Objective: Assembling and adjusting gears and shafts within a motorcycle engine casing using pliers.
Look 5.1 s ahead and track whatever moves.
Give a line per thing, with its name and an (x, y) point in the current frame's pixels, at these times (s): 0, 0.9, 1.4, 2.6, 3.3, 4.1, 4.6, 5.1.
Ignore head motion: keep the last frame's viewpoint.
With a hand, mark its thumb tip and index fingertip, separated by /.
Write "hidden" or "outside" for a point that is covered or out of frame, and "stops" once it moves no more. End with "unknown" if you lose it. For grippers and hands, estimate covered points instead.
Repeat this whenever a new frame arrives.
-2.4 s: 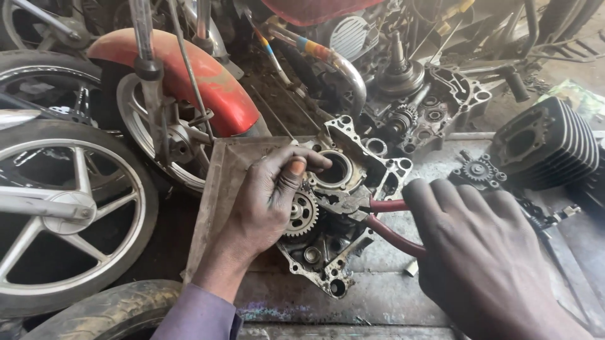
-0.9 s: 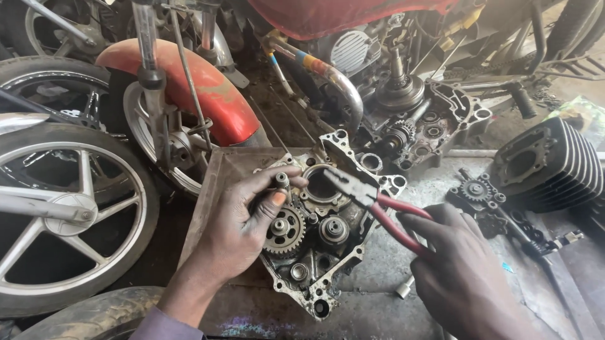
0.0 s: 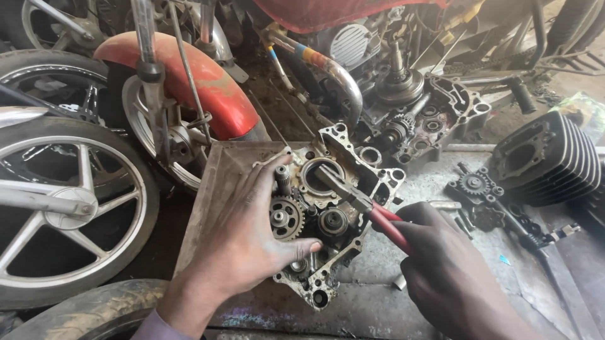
red-handled pliers: (369, 207) (361, 212) (362, 213) (360, 220) (366, 221) (377, 210) (370, 201) (366, 206)
left hand: (322, 249)/(287, 153) (304, 242)/(289, 157) (303, 241)/(294, 158) (306, 238)/(289, 172) (309, 239)/(289, 167) (294, 215)/(283, 152) (311, 231)/(268, 146) (313, 231)/(262, 150)
right hand: (405, 244)/(376, 218) (430, 235)/(384, 209) (381, 240)/(372, 199) (404, 245)/(374, 210) (406, 255)/(383, 196) (400, 243)/(384, 232) (383, 226)/(383, 206) (381, 230)/(374, 220)

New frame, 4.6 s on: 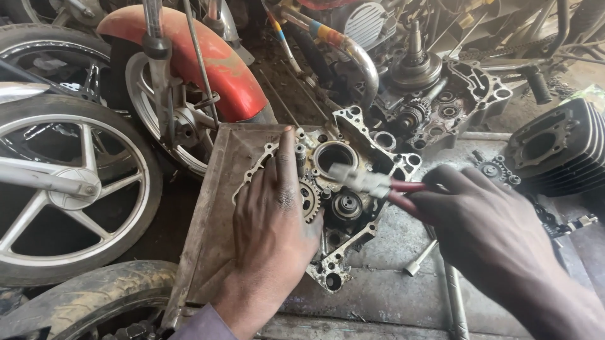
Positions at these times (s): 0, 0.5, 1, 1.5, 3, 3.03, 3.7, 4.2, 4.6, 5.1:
red-handled pliers: (386, 188) (381, 192) (380, 197) (369, 198) (383, 198) (384, 199) (384, 194) (391, 196) (386, 199) (379, 196)
left hand: (324, 217)/(285, 127) (325, 217)/(279, 131) (325, 220)/(277, 131) (319, 221)/(269, 131) (328, 214)/(281, 131) (329, 213)/(282, 131) (328, 205)/(284, 133) (330, 207)/(285, 132) (331, 212)/(288, 133) (331, 211)/(293, 133)
right hand: (399, 213)/(398, 193) (397, 217)/(388, 207) (395, 221)/(406, 228) (406, 216)/(390, 223) (405, 216)/(417, 231) (404, 216)/(410, 223) (406, 212)/(402, 216) (410, 223)/(401, 193) (412, 228)/(398, 191) (433, 221)/(410, 201)

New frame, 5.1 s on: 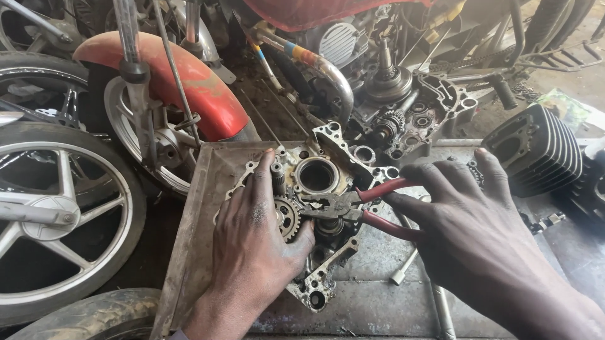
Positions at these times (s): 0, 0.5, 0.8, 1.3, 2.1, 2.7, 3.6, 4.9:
red-handled pliers: (356, 207) (356, 213) (356, 214) (358, 214) (373, 191) (362, 207) (353, 209) (328, 157)
left hand: (311, 224)/(268, 149) (312, 226)/(267, 147) (315, 229)/(269, 147) (308, 231)/(270, 145) (279, 179)/(296, 157) (284, 184)/(286, 165) (303, 197)/(286, 130) (281, 168)/(292, 137)
right hand: (409, 228)/(386, 209) (412, 254)/(371, 199) (399, 233)/(364, 205) (437, 248)/(369, 207) (417, 257)/(386, 192) (408, 251)/(376, 202) (404, 273)/(359, 258) (347, 143)/(336, 36)

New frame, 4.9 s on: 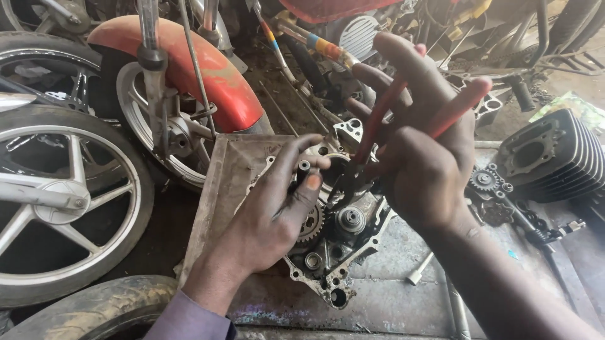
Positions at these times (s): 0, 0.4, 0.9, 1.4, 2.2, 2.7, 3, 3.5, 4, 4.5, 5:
red-handled pliers: (369, 165) (373, 165) hidden hidden (443, 152) (447, 149) (479, 185) (446, 229) (432, 241) stops
short steel rod: (330, 208) (330, 208) (331, 207) (334, 207) (357, 198) (347, 175) (325, 157) (368, 184) (376, 189) (381, 193) (367, 158)
left hand: (320, 175)/(324, 140) (320, 181)/(331, 161) (302, 166)/(330, 186) (306, 164)/(329, 189) (333, 180)/(321, 137) (354, 176)/(345, 179) (346, 158)/(336, 166) (390, 187)/(380, 173) (356, 193)/(377, 179) (342, 179)/(342, 143) (296, 164)/(293, 152)
right hand: (389, 152)/(387, 42) (388, 177)/(425, 53) (368, 137)/(368, 117) (396, 114)/(405, 88) (506, 118)/(508, 109) (517, 112)/(499, 84) (546, 90)/(497, 94) (447, 166)/(440, 169) (414, 180)/(403, 147) (398, 184)/(397, 172) (369, 153)/(380, 150)

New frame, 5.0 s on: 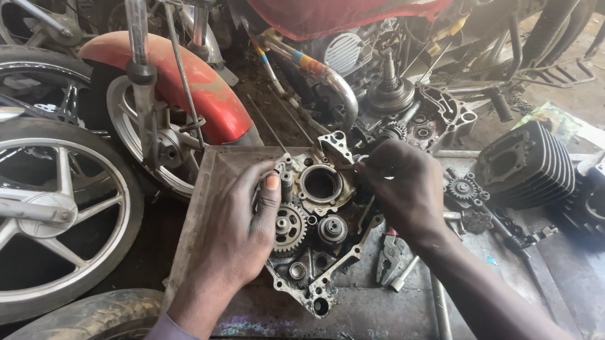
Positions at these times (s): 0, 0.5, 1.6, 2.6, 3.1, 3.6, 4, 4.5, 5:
short steel rod: (350, 167) (339, 165) stops
left hand: (277, 174)/(277, 163) (293, 184)/(283, 214) (295, 184)/(287, 213) (294, 185)/(287, 209) (293, 185)/(288, 209) (294, 184)/(290, 206) (294, 183)/(289, 209) (294, 184)/(287, 211) (292, 184)/(284, 211)
right hand: (351, 163)/(362, 160) (346, 175)/(358, 181) (315, 241)/(328, 220) (312, 232)/(313, 223) (314, 240)/(314, 215) (314, 230)/(316, 224) (311, 247)/(318, 220) (320, 243)/(322, 218) (318, 243)/(325, 231)

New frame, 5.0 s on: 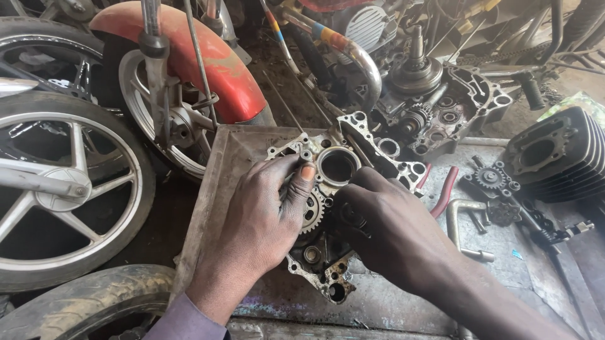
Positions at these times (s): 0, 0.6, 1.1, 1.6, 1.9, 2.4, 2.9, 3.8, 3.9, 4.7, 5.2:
left hand: (312, 165)/(301, 194) (313, 166)/(301, 193) (312, 166)/(297, 195) (313, 166)/(305, 190) (313, 166)/(312, 181) (314, 167)/(311, 181) (313, 169)/(306, 187) (311, 169)/(308, 171) (311, 170)/(309, 179) stops
right hand: (334, 229)/(342, 217) (335, 228)/(346, 208) (331, 213)/(338, 208) (325, 217)/(338, 210) (330, 225)/(335, 211) (333, 225)/(337, 214) (328, 217)/(336, 206) (335, 221)/(339, 207) (333, 222)/(338, 218) (330, 226)/(326, 195) (333, 219)/(338, 202)

